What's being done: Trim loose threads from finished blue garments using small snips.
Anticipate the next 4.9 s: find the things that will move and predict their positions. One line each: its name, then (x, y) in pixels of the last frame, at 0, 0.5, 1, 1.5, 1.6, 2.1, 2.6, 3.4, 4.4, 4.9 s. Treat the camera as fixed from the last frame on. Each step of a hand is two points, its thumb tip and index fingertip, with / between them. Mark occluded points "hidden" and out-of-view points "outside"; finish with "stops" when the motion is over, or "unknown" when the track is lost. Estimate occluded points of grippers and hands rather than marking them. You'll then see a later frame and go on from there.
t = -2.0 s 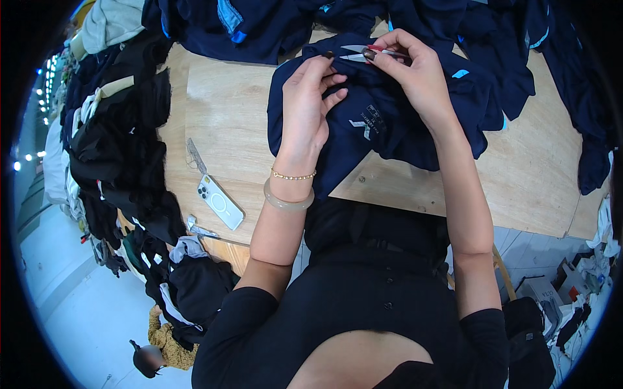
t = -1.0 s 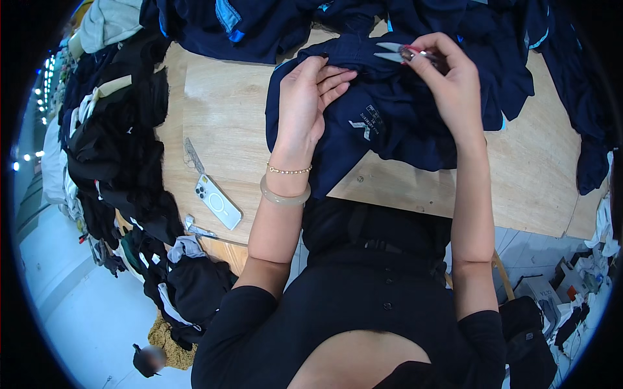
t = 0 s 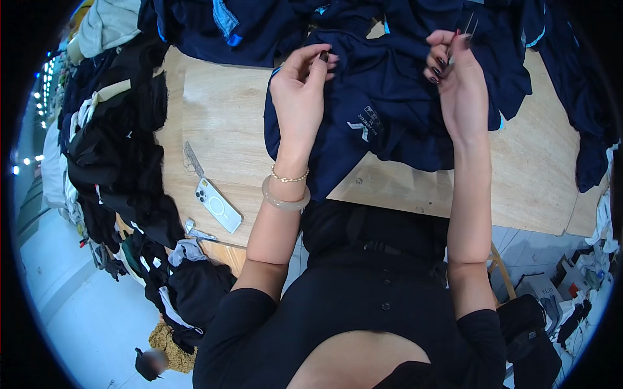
red-handled thread snips: (461, 43) (445, 85) (445, 72) (403, 96) (400, 95) (395, 98) (400, 94) (446, 97) (425, 99) (425, 97)
navy shorts with light blue stripes: (375, 109) (388, 124) (393, 123) (385, 127) (385, 127) (385, 127) (388, 128) (403, 124) stops
left hand: (323, 58)/(327, 47) (329, 81)/(332, 56) (363, 83)/(363, 77) (359, 99)/(361, 93) (358, 98)/(361, 93) (355, 101)/(358, 97) (362, 105)/(363, 100) (390, 98)/(390, 95) unknown
right hand: (443, 44)/(429, 44) (439, 88)/(438, 74) (440, 79)/(441, 63) (407, 93)/(401, 103) (403, 92)/(396, 102) (398, 93)/(391, 104) (409, 89)/(396, 99) (451, 93)/(437, 101) (431, 94)/(423, 104) (430, 93)/(422, 104)

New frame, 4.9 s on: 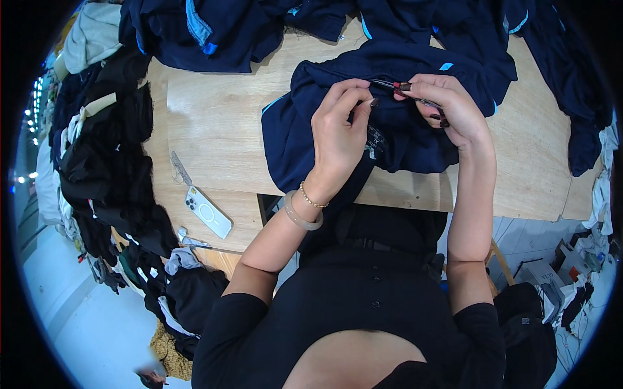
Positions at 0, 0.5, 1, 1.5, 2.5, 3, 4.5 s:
red-handled thread snips: (403, 89) (403, 89) (399, 89) (395, 89) (376, 79) (323, 86) (341, 91)
navy shorts with light blue stripes: (382, 117) (383, 117) (382, 118) (381, 118) (359, 120) (347, 123) (353, 120)
left hand: (368, 102)/(368, 99) (368, 102)/(369, 99) (367, 104)/(367, 99) (365, 104)/(365, 100) (282, 92)/(284, 87) (276, 90)/(276, 88) (303, 114)/(307, 110)
right hand: (408, 85)/(401, 97) (407, 84)/(400, 96) (402, 85)/(397, 97) (397, 84)/(392, 96) (381, 74)/(374, 87) (327, 81)/(325, 97) (352, 81)/(340, 98)

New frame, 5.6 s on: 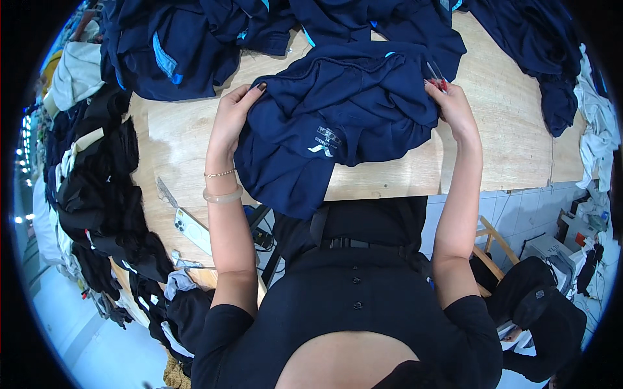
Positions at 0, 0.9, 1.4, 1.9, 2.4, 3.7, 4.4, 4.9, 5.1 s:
red-handled thread snips: (441, 83) (423, 90) (454, 83) (478, 83) (475, 85) (328, 29) (511, 42) (563, 42) (558, 35)
navy shorts with light blue stripes: (336, 117) (331, 119) (331, 109) (328, 97) (333, 95) (329, 99) (337, 108) (341, 78) (342, 78)
left hand: (260, 88)/(268, 88) (266, 100)/(270, 79) (205, 85)/(223, 69) (204, 92)/(221, 79) (211, 90)/(227, 80) (277, 75)/(283, 56) (204, 89)/(205, 65) (135, 71)/(139, 45) (145, 68)/(150, 43)
right hand: (424, 86)/(422, 88) (413, 97)/(416, 108) (441, 87)/(435, 95) (471, 75)/(457, 62) (477, 72)/(461, 52) (317, 51)/(324, 51) (499, 50)/(501, 41) (545, 43)/(538, 31) (544, 43)/(535, 30)

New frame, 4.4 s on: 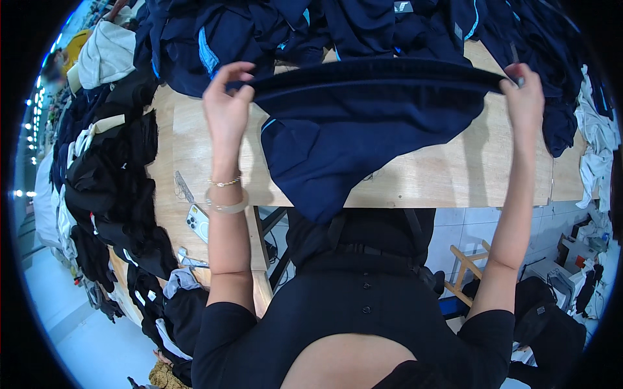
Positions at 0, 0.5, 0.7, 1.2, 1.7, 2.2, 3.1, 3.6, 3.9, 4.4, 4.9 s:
red-handled thread snips: (517, 70) (562, 66) (557, 61) (450, 156) (413, 143) (442, 144) (396, 97) (401, 97) (395, 99) (424, 152) (427, 152)
navy shorts with light blue stripes: (365, 122) (373, 91) (374, 92) (368, 121) (368, 119) (371, 124) (366, 129) (366, 128) (368, 131) (367, 126) (366, 125)
left hand: (244, 89)/(247, 66) (181, 57)/(188, 33) (192, 56)/(199, 34) (283, 156)/(278, 172) (370, 147)/(381, 145) (348, 128)/(358, 126) (351, 99)/(353, 102) (351, 99)/(352, 104) (349, 100)/(352, 100) (324, 150)/(322, 154) (310, 121)/(313, 107)
right hand: (506, 77)/(508, 69) (546, 69)/(540, 59) (545, 69)/(537, 58) (451, 162)/(449, 143) (413, 146)/(413, 129) (425, 151)/(425, 135) (401, 107)/(395, 83) (403, 107)/(400, 85) (398, 108)/(398, 92) (419, 160)/(421, 145) (425, 159)/(427, 146)

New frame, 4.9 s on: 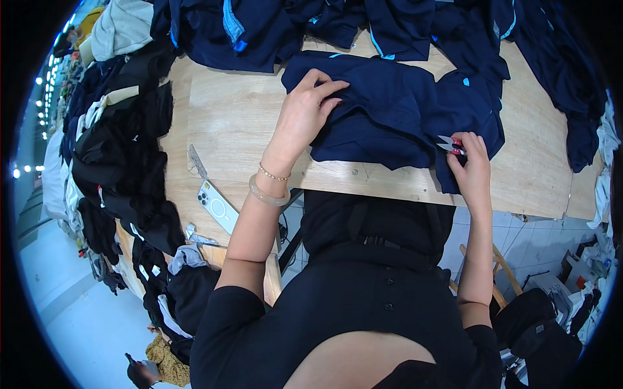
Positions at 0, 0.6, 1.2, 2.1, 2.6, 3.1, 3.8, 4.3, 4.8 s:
red-handled thread snips: (456, 147) (429, 96) (355, 82) (530, 103) (526, 142) (527, 178) (605, 131) (567, 124) (535, 121)
navy shorts with light blue stripes: (394, 112) (385, 115) (380, 119) (393, 114) (407, 117) (412, 126) (486, 112) (572, 136) (562, 123)
left hand: (338, 101)/(343, 87) (311, 76)/(317, 79) (311, 74)/(316, 75) (239, 93)/(249, 89) (323, 140)/(322, 113) (297, 109)/(295, 102) (400, 105)/(387, 81) (458, 91)/(474, 123) (441, 68)/(446, 54)
right hand: (453, 154)/(455, 141) (428, 104)/(435, 94) (357, 87)/(366, 79) (512, 95)/(517, 104) (504, 149)/(517, 142) (507, 168)/(508, 174) unknown

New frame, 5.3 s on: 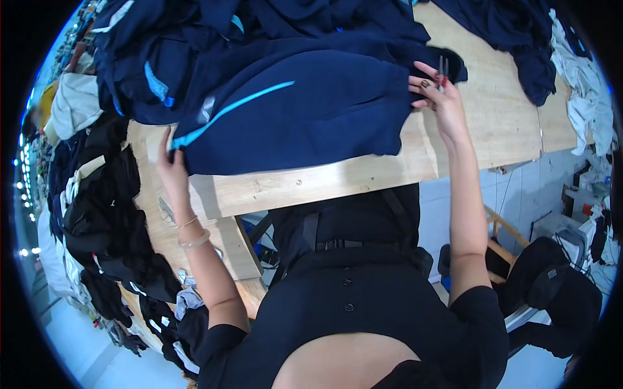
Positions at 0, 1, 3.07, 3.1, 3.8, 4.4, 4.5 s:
red-handled thread snips: (441, 80) (414, 90) (397, 90) (398, 91) (386, 96) (341, 105) (339, 105)
navy shorts with light blue stripes: (302, 107) (324, 112) (319, 117) (319, 119) (314, 118) stops
left hand: (180, 151)/(167, 131) (380, 104)/(377, 83) (328, 138)/(315, 105) (325, 142)/(312, 105) (323, 124)/(323, 122) (313, 109)/(313, 110) (313, 109)/(313, 109)
right hand: (427, 83)/(418, 65) (397, 89)/(397, 96) (405, 90)/(388, 89) (404, 91)/(390, 91) (387, 100)/(380, 92) (343, 108)/(345, 99) (341, 109)/(342, 100)

